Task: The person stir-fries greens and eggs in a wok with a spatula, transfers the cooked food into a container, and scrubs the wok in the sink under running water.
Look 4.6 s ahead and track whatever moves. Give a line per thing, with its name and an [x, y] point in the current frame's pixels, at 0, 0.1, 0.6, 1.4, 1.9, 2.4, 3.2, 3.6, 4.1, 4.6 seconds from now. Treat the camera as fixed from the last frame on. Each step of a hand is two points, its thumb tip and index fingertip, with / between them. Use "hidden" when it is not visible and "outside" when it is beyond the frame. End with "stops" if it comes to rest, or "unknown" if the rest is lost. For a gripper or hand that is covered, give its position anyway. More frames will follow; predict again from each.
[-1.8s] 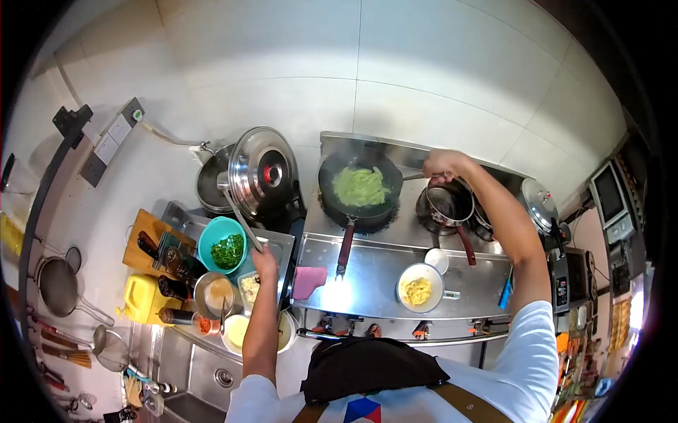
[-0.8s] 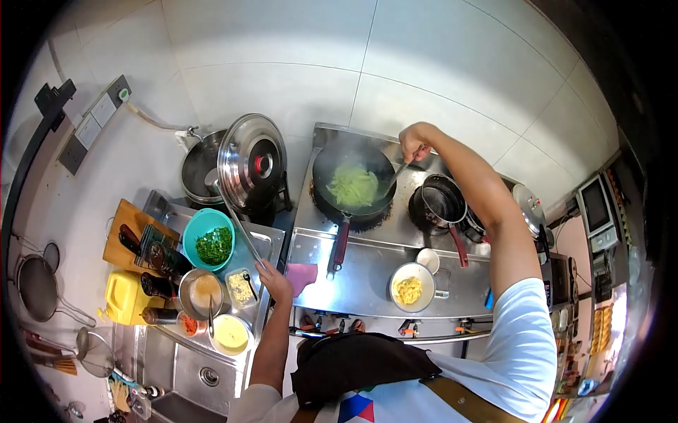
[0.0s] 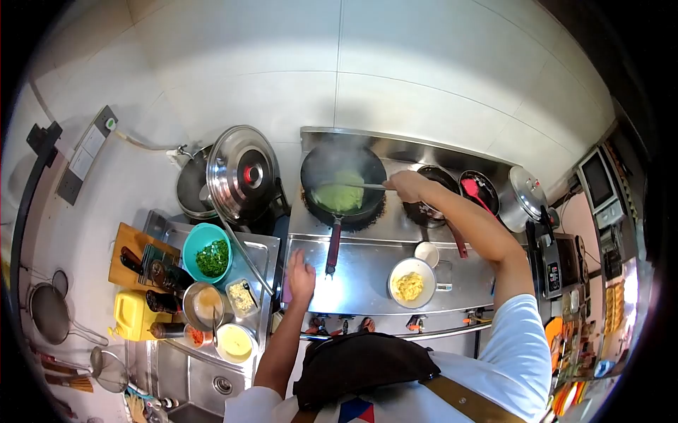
long metal spatula: [366, 186] [375, 190] [377, 189] [389, 200] [376, 191] [378, 208] [379, 212] [390, 213] [417, 158] [338, 238]
sliced green vegetables: [340, 194] [340, 194] [340, 176] [343, 186] stops
left hand: [309, 265]/[302, 252] [323, 254]/[315, 245] [343, 250]/[338, 249] [314, 304]/[313, 302] [315, 311]/[313, 308] [322, 314]/[318, 310] [329, 326]/[325, 322] [336, 331]/[332, 329] [319, 334]/[323, 333] [249, 311]/[257, 311]
right hand: [401, 191]/[389, 187] [419, 193]/[403, 188] [396, 213]/[391, 204] [416, 213]/[409, 209] [398, 205]/[395, 201] [402, 231]/[398, 224] [398, 241]/[392, 227] [408, 239]/[404, 226] [425, 228]/[425, 211] [377, 273]/[369, 269]

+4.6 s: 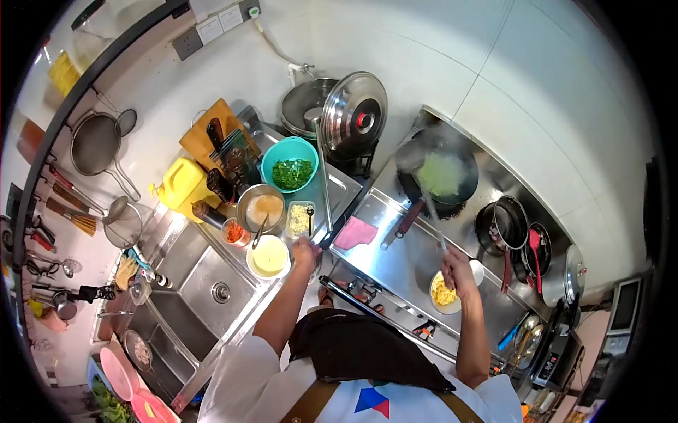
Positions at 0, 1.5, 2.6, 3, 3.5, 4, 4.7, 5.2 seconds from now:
long metal spatula: [430, 206] [364, 250] [392, 239] [319, 277] [313, 279] [353, 276] [476, 201] [478, 202]
left hand: [302, 234]/[308, 239] [307, 233]/[306, 235] [258, 274]/[256, 276] [265, 277]/[258, 278] [267, 280]/[261, 279] [262, 277]/[257, 279] [290, 285]/[292, 287] [317, 295]/[315, 295]
right hand: [446, 253]/[439, 247] [395, 276]/[383, 275] [426, 278]/[417, 269] [361, 301]/[352, 290] [363, 298]/[351, 290] [395, 300]/[380, 296] [478, 249]/[485, 234] [484, 233]/[485, 230]

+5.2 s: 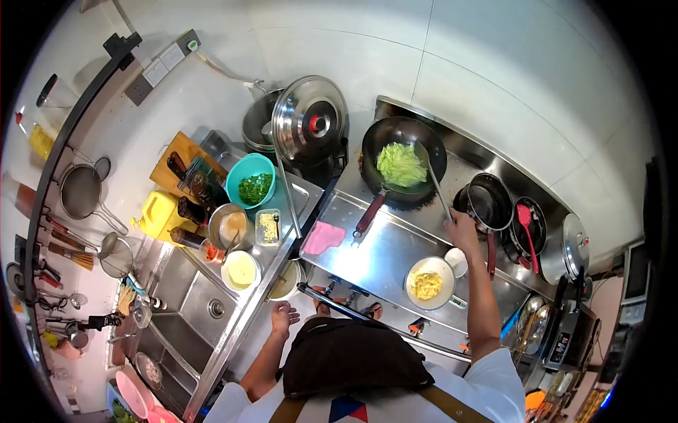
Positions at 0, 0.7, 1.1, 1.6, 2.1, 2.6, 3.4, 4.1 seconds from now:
long metal spatula: [436, 187] [421, 183] [415, 184] [398, 184] [397, 192] [398, 176] [419, 193] [460, 199]
squeeze bottle of dark sauce: [188, 238] [188, 238] [188, 238] [188, 238] [188, 238] [186, 239] [241, 187] [366, 161]
left hand: [288, 303]/[288, 303] [299, 301]/[297, 298] [293, 288]/[294, 284] [278, 267]/[280, 258] [177, 243]/[172, 247] [184, 230]/[172, 231] [249, 179]/[232, 167] [363, 174]/[360, 163]
right hand: [449, 220]/[450, 217] [436, 212]/[439, 215] [440, 196]/[442, 200] [418, 212]/[414, 195] [415, 225]/[416, 211] [414, 209]/[415, 199] [429, 228]/[429, 217] [454, 249]/[461, 231]

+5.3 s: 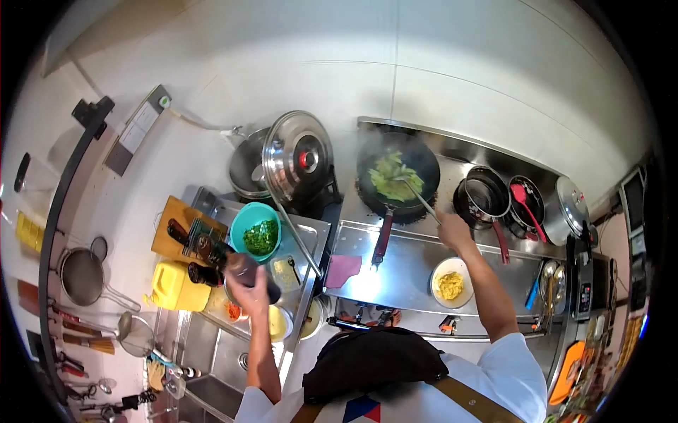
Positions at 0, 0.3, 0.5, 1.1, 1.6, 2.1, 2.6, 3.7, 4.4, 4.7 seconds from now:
long metal spatula: [420, 198] [421, 209] [421, 206] [409, 211] [396, 208] [417, 222] [430, 203] [425, 214] stops
squeeze bottle of dark sauce: [252, 276] [189, 306] [178, 315] [202, 301] stops
sauce bottle with red label and yellow cap: [206, 275] [206, 275] [206, 275] [206, 275] [192, 280] [289, 244] [363, 180] [331, 167] [177, 275] [200, 273]
left hand: [260, 268]/[232, 263] [190, 296]/[169, 300] [176, 307]/[160, 315] [209, 292]/[192, 299] [193, 275]/[187, 281] [267, 243]/[274, 232] [364, 171]/[354, 162] [314, 159]/[319, 153] [178, 267]/[167, 271] [205, 270]/[193, 273]
right hand: [442, 226]/[439, 218] [439, 233]/[439, 228] [442, 234]/[443, 221] [424, 249]/[428, 230] [412, 234]/[410, 215] [339, 234]/[327, 250] [430, 226]/[438, 213] [398, 198]/[378, 206] [418, 240]/[408, 243] [406, 246]/[402, 244]

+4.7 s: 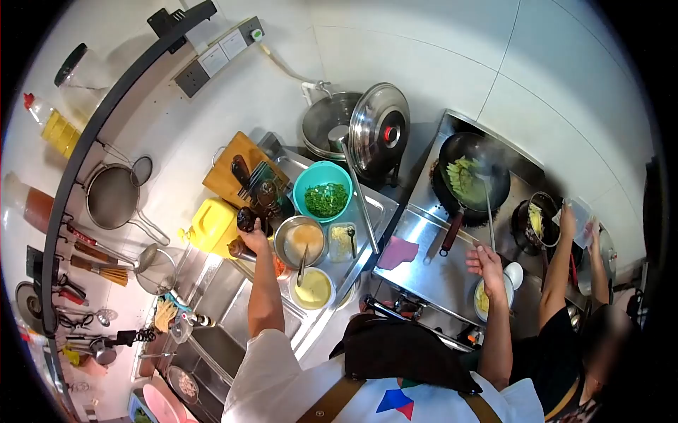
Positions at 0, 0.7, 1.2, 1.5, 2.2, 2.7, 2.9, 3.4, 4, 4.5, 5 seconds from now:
long metal spatula: [490, 215] [490, 215] [490, 215] [490, 215] [511, 204] [497, 203] [498, 200] [487, 214] [487, 214] [486, 216] [489, 222]
long steel ladle: [358, 192] [358, 192] [358, 192] [358, 192] [358, 192] [358, 192] [358, 192] [358, 192] [358, 192] [355, 181] [352, 177]
large dark bottle with yellow cap: [274, 202] [277, 196] [365, 199] [439, 215] [507, 134] [485, 129] [454, 146] [330, 188] [270, 202] stops
left hand: [259, 218]/[244, 219] [286, 198]/[262, 193] [350, 185]/[358, 181] [429, 197]/[436, 198] [520, 134]/[511, 127] [498, 123]/[486, 115] [455, 127]/[454, 129] [338, 184]/[320, 179] [278, 199]/[253, 199] [381, 236]/[371, 215] [374, 211]/[367, 206]
right hand: [481, 247]/[474, 244] [473, 254]/[469, 245] [439, 228]/[436, 213] [485, 236]/[487, 227] [504, 237]/[510, 230] [499, 235]/[502, 229] [500, 215]/[501, 210] [449, 226]/[440, 217] [497, 238]/[498, 233] [480, 245]/[492, 238] [493, 261]/[496, 251]

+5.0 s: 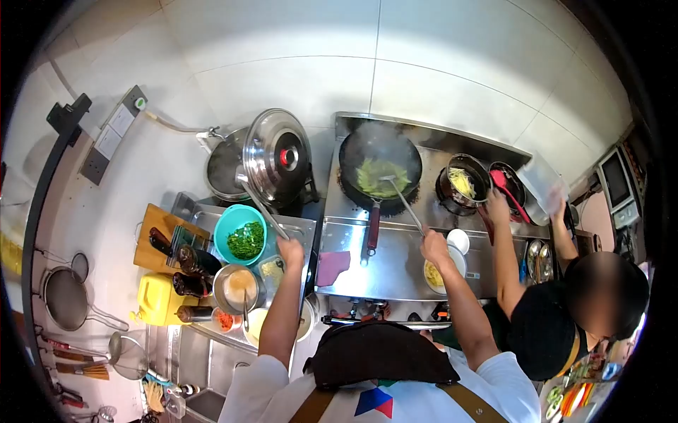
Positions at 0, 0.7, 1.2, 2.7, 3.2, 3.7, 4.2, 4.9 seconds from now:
long metal spatula: [407, 206] [405, 210] [402, 209] [399, 200] [399, 197] [398, 206] [419, 199] [407, 197]
long steel ladle: [264, 211] [240, 192] [200, 196] [447, 186] [451, 179] [355, 161] [240, 200] [273, 221]
left hand: [292, 237]/[285, 234] [234, 197]/[236, 198] [201, 233]/[204, 226] [457, 228]/[455, 222] [454, 224]/[452, 219] [350, 224]/[361, 211] [278, 224]/[274, 221] [310, 250]/[295, 248]
right hand: [424, 240]/[424, 230] [418, 239]/[419, 229] [414, 237]/[415, 228] [406, 244]/[408, 235] [407, 243]/[410, 235] [404, 238]/[404, 233] [442, 222]/[440, 217] [419, 219]/[419, 215]

